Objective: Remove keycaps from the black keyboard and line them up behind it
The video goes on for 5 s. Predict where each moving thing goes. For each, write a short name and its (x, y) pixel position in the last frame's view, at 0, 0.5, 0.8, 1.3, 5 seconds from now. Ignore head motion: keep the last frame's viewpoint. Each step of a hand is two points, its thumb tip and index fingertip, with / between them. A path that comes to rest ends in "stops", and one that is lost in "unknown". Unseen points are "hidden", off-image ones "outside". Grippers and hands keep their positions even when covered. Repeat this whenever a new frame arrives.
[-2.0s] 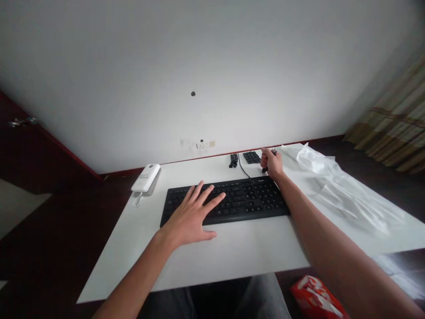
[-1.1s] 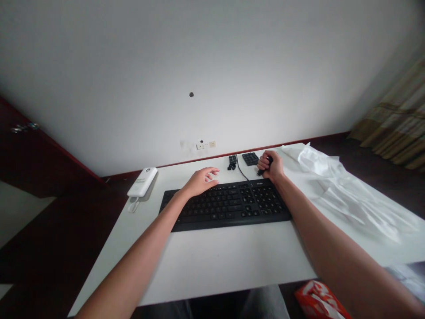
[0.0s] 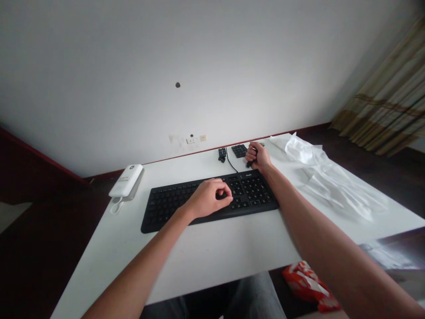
black keycap: (231, 197) (232, 200) (233, 204) (233, 205) (232, 207)
left hand: (232, 198)/(231, 199) (232, 202)/(230, 204) (231, 204)/(233, 207) (232, 206)/(230, 208) (229, 207)/(230, 210)

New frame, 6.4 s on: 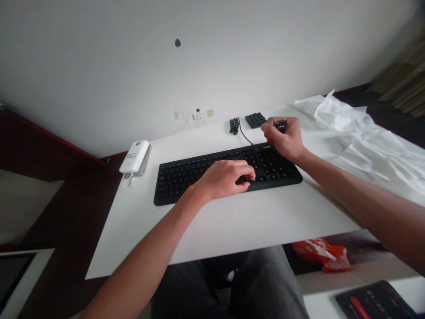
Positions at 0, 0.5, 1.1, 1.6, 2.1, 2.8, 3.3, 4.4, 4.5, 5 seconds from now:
black keycap puller tool: (279, 128) (278, 128) (278, 132) (270, 142) (263, 146) (256, 155) (254, 157) (256, 158) (254, 161) (268, 145)
left hand: (246, 181)/(252, 182) (249, 182)/(251, 184) (249, 184)/(248, 182) (250, 196)/(247, 151) (250, 194)/(244, 152) stops
right hand: (260, 125)/(272, 138) (258, 126)/(273, 139) (263, 123)/(273, 136) (259, 131)/(268, 142) (241, 148)/(263, 161) (235, 156)/(254, 173) (234, 160)/(253, 175) (236, 159)/(252, 177) (234, 161)/(251, 178) (245, 145)/(266, 160)

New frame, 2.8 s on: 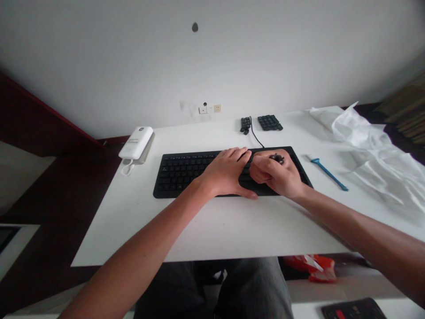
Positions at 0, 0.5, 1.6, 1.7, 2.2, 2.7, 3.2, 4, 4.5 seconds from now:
black keycap puller tool: (276, 159) (274, 161) (275, 162) (271, 165) (290, 150) (322, 125) (311, 126) stops
left hand: (257, 198)/(255, 155) (256, 198)/(253, 154) (256, 198)/(254, 154) (257, 198)/(254, 154) (258, 198)/(252, 153) (260, 199)/(252, 152) (250, 157)/(250, 139) (246, 139)/(253, 133) (237, 143)/(243, 137)
right hand: (253, 157)/(270, 177) (251, 161)/(268, 179) (251, 160)/(266, 181) (249, 162)/(264, 182) (265, 147)/(284, 166) (308, 112)/(309, 131) (295, 120)/(298, 137) (295, 120)/(303, 134) (295, 120)/(302, 135)

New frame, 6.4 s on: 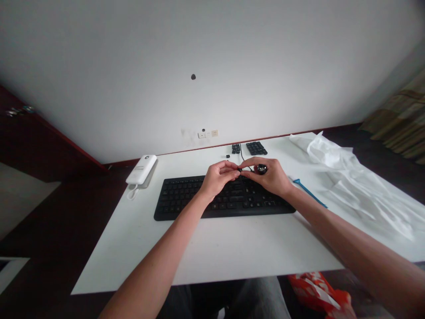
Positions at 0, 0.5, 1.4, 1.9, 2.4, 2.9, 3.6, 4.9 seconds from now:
black keycap puller tool: (261, 168) (272, 178) (269, 197) (269, 197) (281, 174) (268, 183) (270, 184) (266, 187)
black keycap: (240, 169) (254, 183) (256, 204) (256, 203) hidden hidden hidden hidden
left hand: (241, 173)/(238, 169) (229, 174)/(232, 172) (231, 177)/(235, 175) (230, 177)/(235, 175) (230, 177)/(235, 175) (230, 177)/(235, 175) (230, 177)/(234, 175) (222, 172)/(223, 171)
right hand: (242, 172)/(240, 168) (257, 185)/(254, 182) (260, 204)/(256, 203) (261, 205)/(256, 202) (260, 167)/(277, 187) (246, 177)/(265, 195) (249, 179)/(265, 197) (246, 182)/(262, 199)

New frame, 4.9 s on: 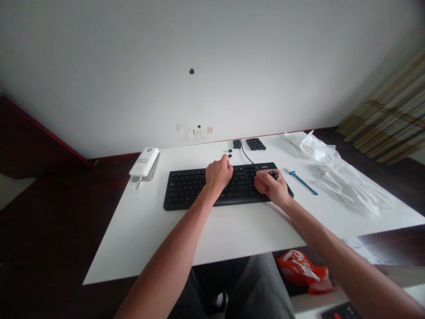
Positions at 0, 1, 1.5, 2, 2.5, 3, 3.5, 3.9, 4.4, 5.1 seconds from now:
black keycap puller tool: (273, 175) hidden hidden (266, 175) (268, 187) (266, 187) (266, 188) (286, 159) (269, 170) (269, 174)
black keycap: (230, 155) (230, 155) (230, 155) (253, 179) (256, 192) (255, 192) (256, 192) hidden hidden hidden
right hand: (255, 171)/(268, 187) (232, 154)/(231, 151) (234, 156)/(231, 154) (256, 181)/(253, 178) (261, 191)/(256, 190) (260, 192)/(256, 191) (261, 193)/(255, 189) (267, 152)/(281, 171) (250, 166)/(265, 181) (249, 169)/(262, 186)

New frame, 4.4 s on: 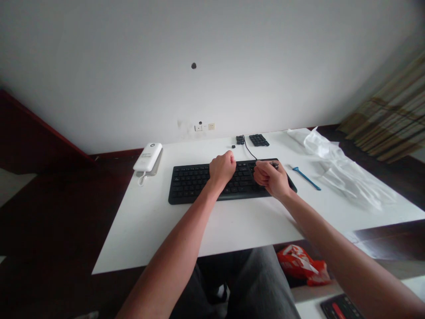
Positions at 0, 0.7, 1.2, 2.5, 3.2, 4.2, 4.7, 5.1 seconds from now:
black keycap puller tool: (275, 165) (275, 169) (274, 169) hidden hidden (267, 153) (269, 163) (268, 170)
black keycap: (233, 146) (233, 146) (233, 146) (233, 146) (233, 146) (255, 160) (259, 172) (260, 178)
right hand: (256, 161)/(270, 176) (255, 163)/(267, 180) (255, 164)/(268, 180) (287, 151)/(294, 168) (236, 145)/(239, 144) (256, 163)/(254, 159) (263, 174)/(257, 171) (264, 180)/(258, 178)

